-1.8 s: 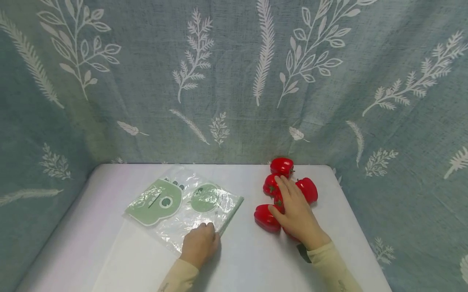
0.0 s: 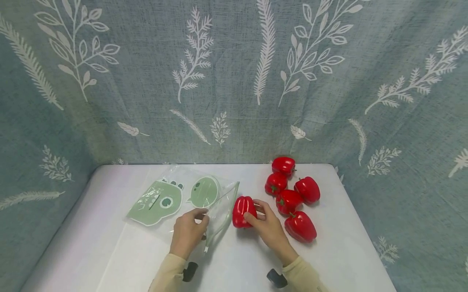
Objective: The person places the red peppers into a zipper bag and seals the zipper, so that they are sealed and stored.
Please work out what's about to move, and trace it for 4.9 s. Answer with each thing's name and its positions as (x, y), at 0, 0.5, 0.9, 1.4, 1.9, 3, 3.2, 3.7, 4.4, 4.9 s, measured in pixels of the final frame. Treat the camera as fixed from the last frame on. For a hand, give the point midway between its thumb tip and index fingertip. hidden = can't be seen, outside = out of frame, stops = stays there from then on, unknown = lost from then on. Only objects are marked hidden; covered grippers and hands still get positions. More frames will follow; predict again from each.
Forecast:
red bell pepper: (244, 213) (232, 208) (230, 213) (229, 217) (224, 219) (213, 216) (210, 217) hidden hidden hidden
left hand: (202, 213) (206, 214) (210, 213) (212, 212) (210, 210) (206, 204) stops
right hand: (243, 207) (233, 203) (230, 208) (227, 210) (222, 212) (212, 213) (210, 216) (206, 218) (226, 209) (248, 206)

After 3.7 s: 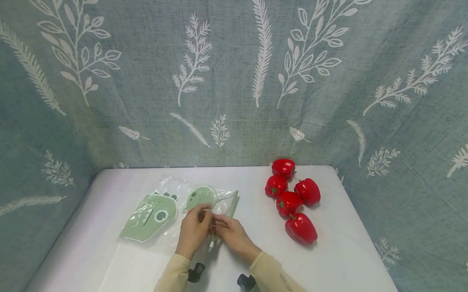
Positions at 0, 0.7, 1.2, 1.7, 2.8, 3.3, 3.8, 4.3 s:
right hand: (207, 221) (226, 211) (248, 208) (268, 207) (296, 219) (295, 227) (292, 229) (292, 230)

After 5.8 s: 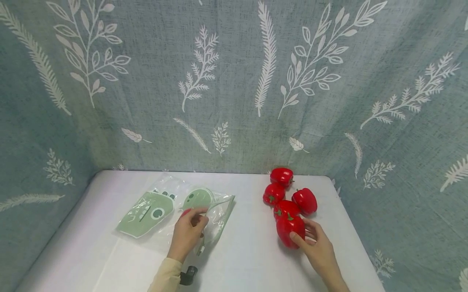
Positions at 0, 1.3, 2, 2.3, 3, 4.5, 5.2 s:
clear zipper bag with green dinosaur print: (176, 214) (176, 213) (176, 213) (177, 214) (181, 214) (186, 213) (186, 212)
red bell pepper: (190, 220) (190, 220) (190, 220) (190, 220) (190, 220) (185, 222) (174, 222)
red bell pepper: (290, 230) (266, 218) (253, 216) (245, 215) (227, 220) (214, 224) (200, 222)
left hand: (202, 214) (203, 214) (203, 214) (203, 213) (207, 212) (211, 211) (212, 211)
right hand: (289, 225) (269, 214) (255, 210) (247, 211) (231, 212) (218, 219) (212, 224)

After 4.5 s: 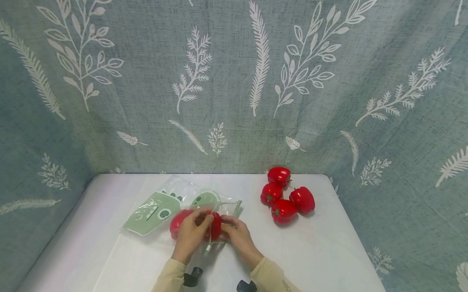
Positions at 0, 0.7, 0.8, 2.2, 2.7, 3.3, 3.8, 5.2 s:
red bell pepper: (181, 224) (170, 225) stops
red bell pepper: (211, 225) (197, 224) (196, 224) (192, 224) stops
right hand: (215, 221) (209, 225) (208, 226) (223, 223) (242, 215) (263, 213) (279, 208) (274, 214)

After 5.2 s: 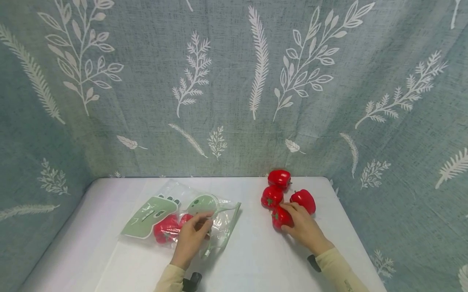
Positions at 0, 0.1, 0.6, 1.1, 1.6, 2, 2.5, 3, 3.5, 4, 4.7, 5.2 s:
red bell pepper: (283, 217) (283, 219) (283, 222) (277, 225) (267, 230) (257, 233) (248, 235) (241, 237) (234, 234) (227, 232) (222, 230) (217, 231)
right hand: (274, 217) (274, 218) (274, 221) (270, 224) (261, 225) (252, 225) (245, 227) (240, 228) (234, 225) (228, 226) (222, 223) (218, 226)

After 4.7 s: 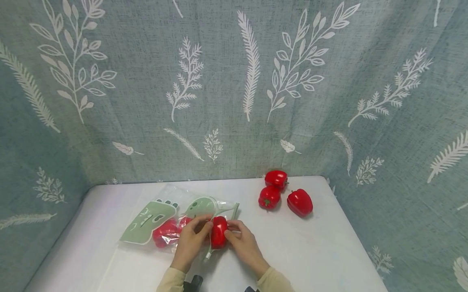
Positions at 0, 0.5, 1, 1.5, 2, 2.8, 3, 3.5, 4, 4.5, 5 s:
red bell pepper: (165, 233) (165, 233) (158, 233) (153, 230) stops
red bell pepper: (189, 230) (187, 231) (181, 232) (174, 229) stops
red bell pepper: (219, 232) (214, 233) (207, 235) (197, 232) stops
right hand: (219, 226) (216, 228) (210, 232) (204, 235) (204, 233) (228, 221) (232, 218) (248, 211) (263, 203) (278, 196) (293, 195)

